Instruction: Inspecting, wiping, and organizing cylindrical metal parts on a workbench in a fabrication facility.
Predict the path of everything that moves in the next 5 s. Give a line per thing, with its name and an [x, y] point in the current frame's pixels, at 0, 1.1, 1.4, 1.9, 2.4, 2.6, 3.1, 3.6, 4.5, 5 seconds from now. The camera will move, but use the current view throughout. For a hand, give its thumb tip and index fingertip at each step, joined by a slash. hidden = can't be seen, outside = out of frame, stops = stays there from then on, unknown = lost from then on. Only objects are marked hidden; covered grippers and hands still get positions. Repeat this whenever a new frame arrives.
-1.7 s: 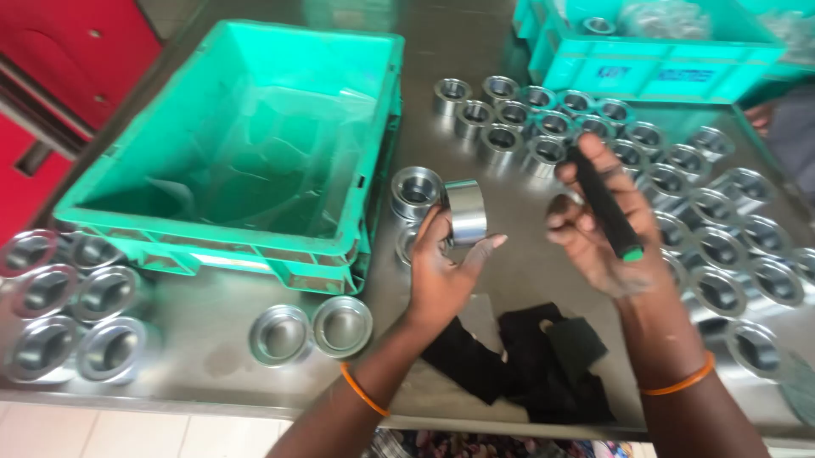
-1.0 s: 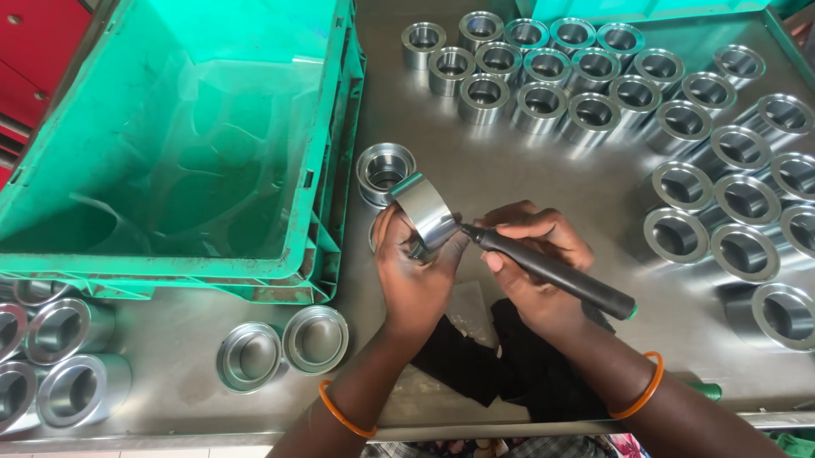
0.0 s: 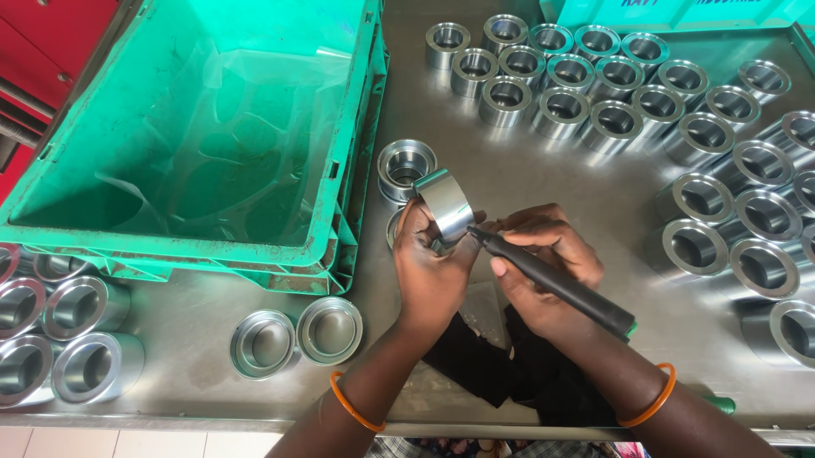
black marker pen: [554, 281] [577, 296] [575, 296] [566, 295] [578, 304] [576, 297] [582, 286] [576, 286] [584, 283] [590, 280]
shiny metal ring with green marks: [444, 206] [468, 198] stops
left hand: [482, 232]/[463, 209] [471, 237]/[468, 252] [483, 236]/[485, 222] [478, 232]/[480, 201] [458, 226]/[471, 211] [469, 229]/[471, 238] [479, 229]/[486, 232] [478, 230]/[486, 214] [476, 229]/[485, 206] [467, 227]/[478, 201]
right hand: [492, 264]/[504, 243] [515, 258]/[539, 235] [516, 255]/[539, 233] [507, 253]/[529, 237] [523, 261]/[552, 234] [517, 259]/[537, 235] [514, 248]/[533, 227] [504, 247]/[522, 228] [513, 241]/[531, 226] [517, 241]/[536, 227]

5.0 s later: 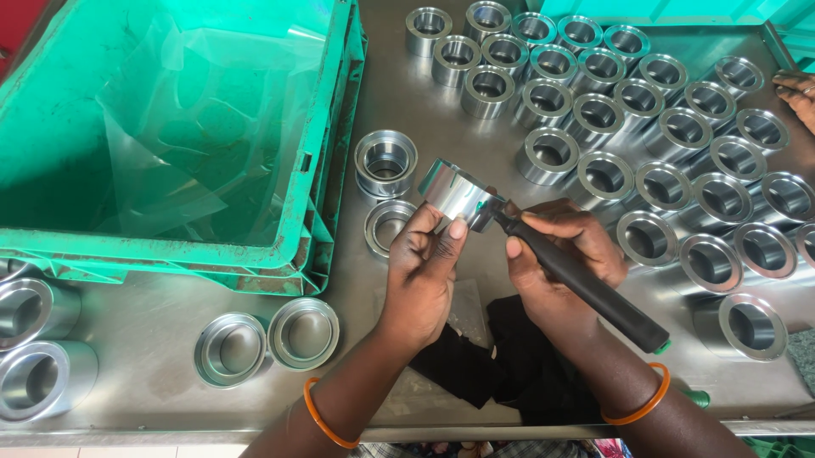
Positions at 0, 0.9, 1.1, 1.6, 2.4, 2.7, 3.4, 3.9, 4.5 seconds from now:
black marker pen: [583, 280] [580, 277] [573, 272] [566, 275] [626, 222] [609, 243] [540, 277] [540, 290] [534, 290]
shiny metal ring with green marks: [456, 195] [459, 192] [454, 193] [454, 194] [435, 297] [250, 388] [204, 361] [162, 348] [165, 387]
shiny metal ring: [232, 350] [232, 350] [232, 350] [232, 350] [232, 350] [232, 350] [201, 340] [181, 334] [186, 323]
left hand: [458, 225]/[468, 197] [446, 220]/[459, 212] [439, 216]/[458, 197] [441, 216]/[458, 190] [410, 282]/[417, 269] [258, 401]/[261, 371] [249, 388]/[234, 380] [210, 372]/[188, 356] [217, 366]/[185, 341]
right hand: [509, 240]/[529, 226] [500, 239]/[522, 225] [502, 235]/[522, 217] [493, 233]/[513, 218] [568, 182]/[572, 179] [538, 204]/[544, 201] [470, 250]/[482, 233] [468, 264]/[477, 241] [466, 267]/[472, 243]

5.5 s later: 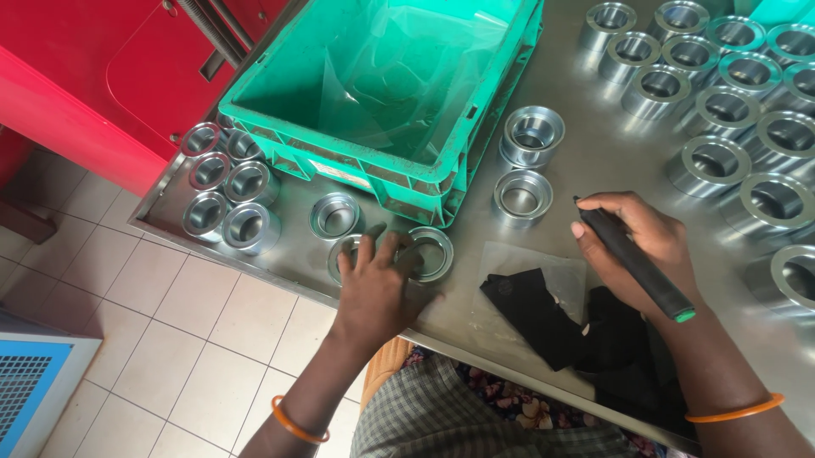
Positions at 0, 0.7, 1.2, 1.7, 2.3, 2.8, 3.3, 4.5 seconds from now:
black marker pen: [634, 261] [671, 243] outside outside outside outside outside outside
green marker cap: [812, 452] [812, 452] [812, 452] [784, 343] [714, 336] [747, 350] hidden outside
shiny metal ring: [711, 167] [711, 167] [711, 167] [711, 167] [711, 167] [711, 167] [711, 167] [652, 186]
dark green abrasive pad: [681, 332] [681, 332] [681, 332] [681, 332] [681, 332] [698, 348] [717, 367] [700, 347]
left hand: [439, 299]/[421, 257] [407, 275]/[383, 247] outside outside [745, 317]/[763, 343] [792, 372]/[780, 348] [712, 396]/[741, 336] [640, 216]/[641, 158]
right hand: [575, 227]/[586, 204] [604, 223]/[606, 193] outside outside [807, 454]/[789, 416] outside outside [626, 212]/[625, 182]

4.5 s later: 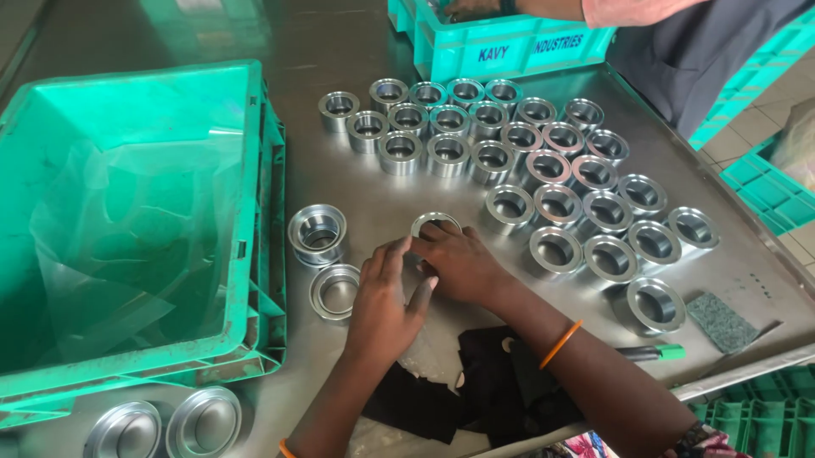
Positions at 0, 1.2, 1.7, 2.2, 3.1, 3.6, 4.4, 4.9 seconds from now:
shiny metal ring: [436, 234] [435, 236] [439, 241] [433, 239] [419, 263] [432, 239] [431, 236] [372, 239]
left hand: [431, 283]/[406, 236] [432, 292]/[408, 239] [367, 121]/[298, 7] outside [398, 247]/[416, 256] [440, 269]/[435, 246] [442, 272]/[437, 242] [322, 232]/[368, 206]
right hand: [425, 272]/[412, 248] [422, 275]/[411, 253] [421, 282]/[404, 258] [419, 278]/[403, 257] [422, 255]/[400, 225] [428, 241]/[414, 214] [432, 241]/[410, 217] [393, 280]/[379, 225]

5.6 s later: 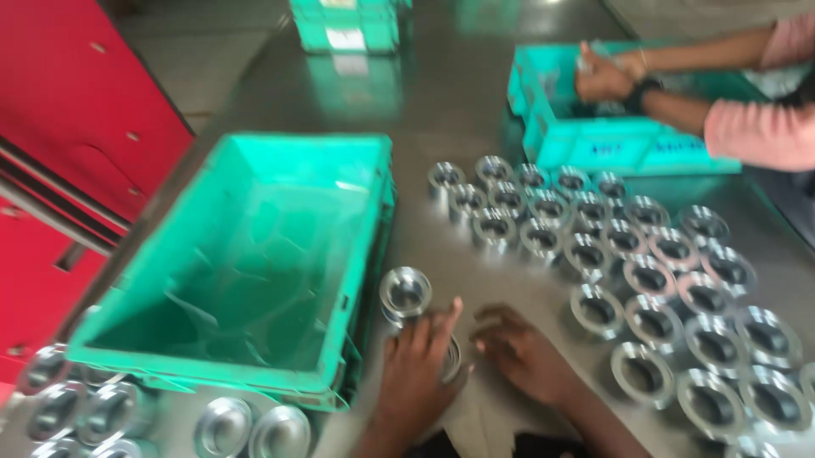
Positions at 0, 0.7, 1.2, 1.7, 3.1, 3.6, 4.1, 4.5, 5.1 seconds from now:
shiny metal ring: [405, 291] [397, 294] [443, 275] [334, 284] [314, 290] stops
shiny metal ring: [404, 312] [411, 299] [418, 288] [351, 285] [332, 293] stops
shiny metal ring: hidden hidden [284, 338] [332, 359] hidden [371, 226] stops
shiny metal ring: [439, 356] [323, 330] [236, 310] [290, 360] [322, 341] stops
shiny metal ring: [596, 312] hidden hidden hidden [588, 304] [504, 340] [520, 329] stops
right hand: [485, 347]/[476, 344] [406, 325]/[403, 319] [431, 310]/[432, 289] [342, 302]/[349, 287] [559, 321]/[549, 292] [518, 333]/[502, 307] [517, 333]/[509, 298] [513, 344]/[502, 313] [513, 347]/[501, 312]

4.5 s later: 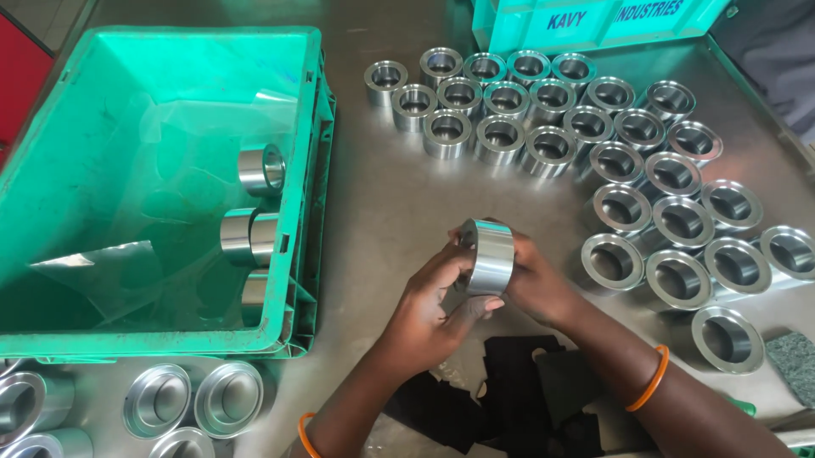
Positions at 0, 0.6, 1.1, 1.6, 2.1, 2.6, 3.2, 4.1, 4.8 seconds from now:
shiny metal ring: [486, 257] [486, 257] [476, 259] [422, 257] [432, 286] [387, 248] [365, 247] stops
shiny metal ring: [610, 265] [610, 265] [610, 265] [610, 265] [610, 265] [552, 222] [488, 261] [483, 266] [537, 365]
left hand: [497, 301]/[490, 269] [499, 301]/[490, 274] [474, 282]/[480, 262] [375, 227]/[431, 219] [441, 267]/[432, 218] [420, 260]/[411, 229] [501, 303]/[489, 278] [505, 306]/[489, 277] [537, 408]/[543, 378]
right hand: [476, 269]/[461, 236] [476, 272]/[460, 235] [481, 256]/[468, 224] [454, 312]/[436, 279] [470, 326]/[465, 327] [522, 244]/[517, 218] [482, 265]/[464, 233] [502, 281]/[496, 279] [567, 383]/[553, 335]

